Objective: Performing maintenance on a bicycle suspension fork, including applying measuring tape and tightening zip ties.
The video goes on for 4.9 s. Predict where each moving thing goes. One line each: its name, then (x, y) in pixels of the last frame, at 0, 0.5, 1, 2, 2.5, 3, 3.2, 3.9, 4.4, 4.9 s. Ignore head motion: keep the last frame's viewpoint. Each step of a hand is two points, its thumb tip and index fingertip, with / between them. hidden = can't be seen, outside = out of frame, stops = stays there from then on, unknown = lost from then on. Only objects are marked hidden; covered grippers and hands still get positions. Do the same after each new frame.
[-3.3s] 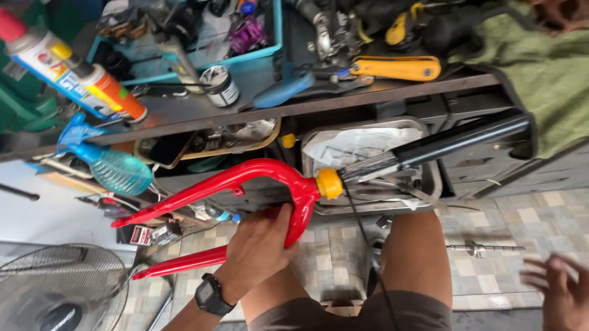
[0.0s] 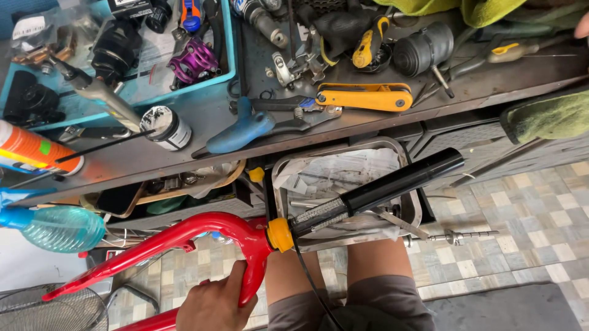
red bicycle suspension fork: (256, 239) (267, 268) (293, 291) (257, 221) (247, 221) (254, 218) (252, 223) (257, 224) (247, 228) (239, 232)
black fork outer tube: (403, 181) (440, 209) (467, 240) (418, 166) (457, 163) (372, 320) (372, 319) (355, 315) stops
needle bearing strip: (317, 213) (337, 243) (365, 268) (331, 198) (328, 191) (335, 191) (333, 195) (316, 201) (390, 159) (380, 176)
long black zip tie: (311, 280) (323, 306) (347, 329) (318, 265) (311, 269) (316, 260) (316, 261) (320, 263) (306, 262) (301, 270)
left hand: (251, 297)/(243, 257) (263, 330)/(255, 287) outside/(276, 308) (250, 275)/(243, 238) (245, 276)/(235, 235) (246, 277)/(239, 234) (244, 282)/(238, 237) (247, 283)/(239, 248) (242, 285)/(232, 242) (238, 286)/(226, 252)

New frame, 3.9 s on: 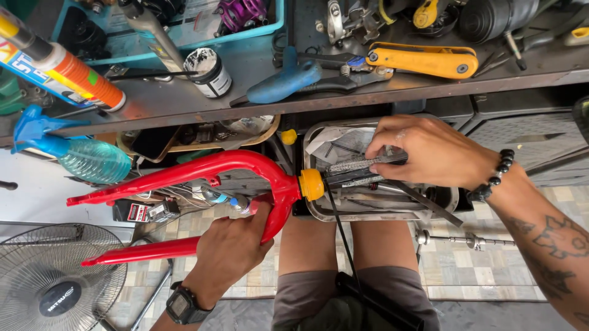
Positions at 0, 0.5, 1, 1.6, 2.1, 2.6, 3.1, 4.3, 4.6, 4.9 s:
red bicycle suspension fork: (286, 188) (275, 192) (267, 194) (271, 194) (275, 193) (272, 191) (270, 192) (271, 197) (273, 198) (281, 195)
silver metal ring: (400, 146) (400, 146) (400, 146) (400, 146) (400, 146) hidden hidden (434, 142) (421, 139) (427, 130)
needle bearing strip: (359, 165) (437, 141) (424, 157) (397, 168) stops
needle bearing strip: hidden (361, 178) (356, 177) (363, 177) (365, 175) (363, 169) (361, 165) (364, 170) (368, 172) (381, 166)
long black zip tie: (342, 237) (328, 235) (321, 242) (325, 242) (332, 239) (331, 239) (328, 238) (327, 242) (326, 242) (334, 238)
left hand: (268, 242)/(266, 208) (263, 245)/(259, 202) (259, 245)/(251, 211) (261, 248)/(253, 208) (267, 245)/(258, 213) (267, 243)/(257, 209) (266, 243)/(256, 210) (268, 251)/(258, 215) (267, 251)/(260, 219) (275, 249)/(266, 218)
right hand: (375, 170)/(371, 154) (446, 157)/(452, 140) (434, 166)/(438, 152) (416, 158)/(407, 130) (417, 169)/(405, 146) (425, 153)/(425, 131) (394, 171)/(404, 135) (431, 165)/(425, 122) (428, 157)/(426, 119) (437, 149)/(430, 109)

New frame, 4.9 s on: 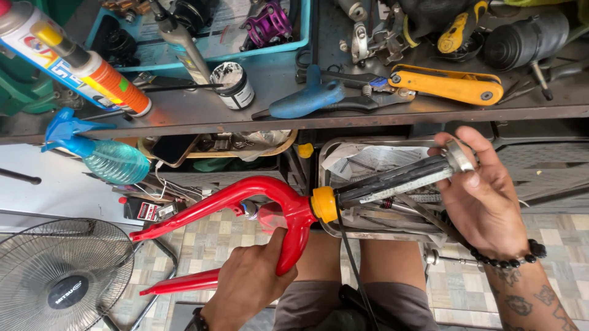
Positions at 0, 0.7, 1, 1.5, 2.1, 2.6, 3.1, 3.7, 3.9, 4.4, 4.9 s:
red bicycle suspension fork: (298, 210) (307, 205) (308, 205) (310, 206) (274, 209) (298, 200) (296, 197) (283, 195) (286, 199) (289, 202) (279, 201)
silver metal ring: (458, 157) (482, 153) (476, 157) (476, 157) (440, 169) hidden hidden (425, 177) stops
needle bearing strip: (403, 187) (422, 181) (422, 182) (422, 183) (369, 179) (378, 183) (375, 183) (395, 183) stops
long black zip tie: (351, 257) (360, 253) (360, 251) (364, 252) (331, 259) (362, 247) (360, 246) (347, 245) (349, 246) (343, 248) (340, 251)
left hand: (290, 265)/(282, 232) (297, 264)/(287, 227) (298, 263)/(289, 227) (300, 264)/(291, 228) (274, 266)/(262, 227) (288, 251)/(278, 221) (288, 249)/(278, 218) (278, 248)/(268, 209) (278, 246)/(270, 217) (263, 238)/(267, 216) (275, 252)/(264, 216)
right hand: (468, 178)/(461, 134) (494, 175)/(485, 138) (486, 180)/(477, 137) (485, 179)/(480, 139) (434, 185)/(439, 153) (405, 184)/(407, 177) (404, 182)/(401, 174) (415, 185)/(418, 164) (408, 178)/(409, 147) (398, 190)/(394, 169) (441, 160)/(448, 134)

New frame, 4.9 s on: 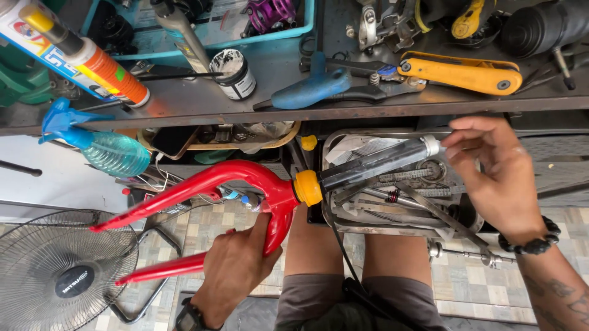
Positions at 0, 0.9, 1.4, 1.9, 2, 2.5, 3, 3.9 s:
red bicycle suspension fork: (281, 195) (280, 227) (278, 226) (285, 228) (287, 230) (296, 237) (299, 243) (344, 268)
silver metal ring: (433, 170) (433, 170) (431, 172) (463, 151) (469, 153) (451, 163) (410, 189) (402, 229)
long black zip tie: (342, 246) (269, 134) (265, 134) (264, 137) (265, 139) (282, 137) (290, 148) (300, 131)
left hand: (277, 247)/(265, 211) (259, 266)/(262, 223) (259, 266)/(261, 224) (264, 271)/(267, 231) (266, 275)/(271, 234) (274, 279)/(280, 236) (274, 287)/(282, 243) outside/(319, 269)
right hand: (450, 154)/(458, 126) (444, 180)/(440, 149) (441, 188)/(421, 153) (468, 174)/(467, 133) (477, 178)/(467, 134) (464, 187)/(446, 140) (419, 214)/(401, 170) (467, 272)/(392, 174)

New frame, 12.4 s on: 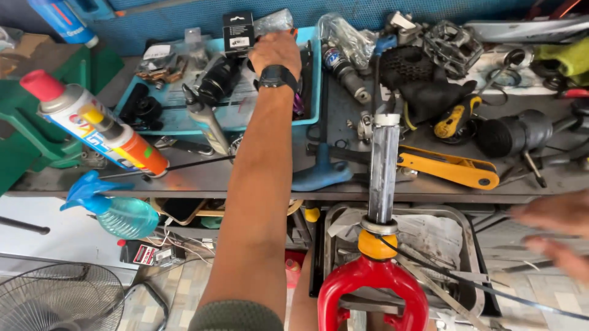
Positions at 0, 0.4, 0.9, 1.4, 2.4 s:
orange and blue pliers: hidden (272, 10) (349, 245) (400, 330) outside
long black zip tie: (465, 280) (465, 280) (465, 280) (465, 280) (321, 255)
left hand: (285, 46)/(280, 46) (285, 26)/(287, 32) (349, 291)/(363, 277) outside (353, 235)/(354, 244)
right hand: (539, 237)/(523, 206) (455, 262)/(444, 232) (404, 258)/(391, 220) outside/(403, 307) (418, 319)/(404, 292)

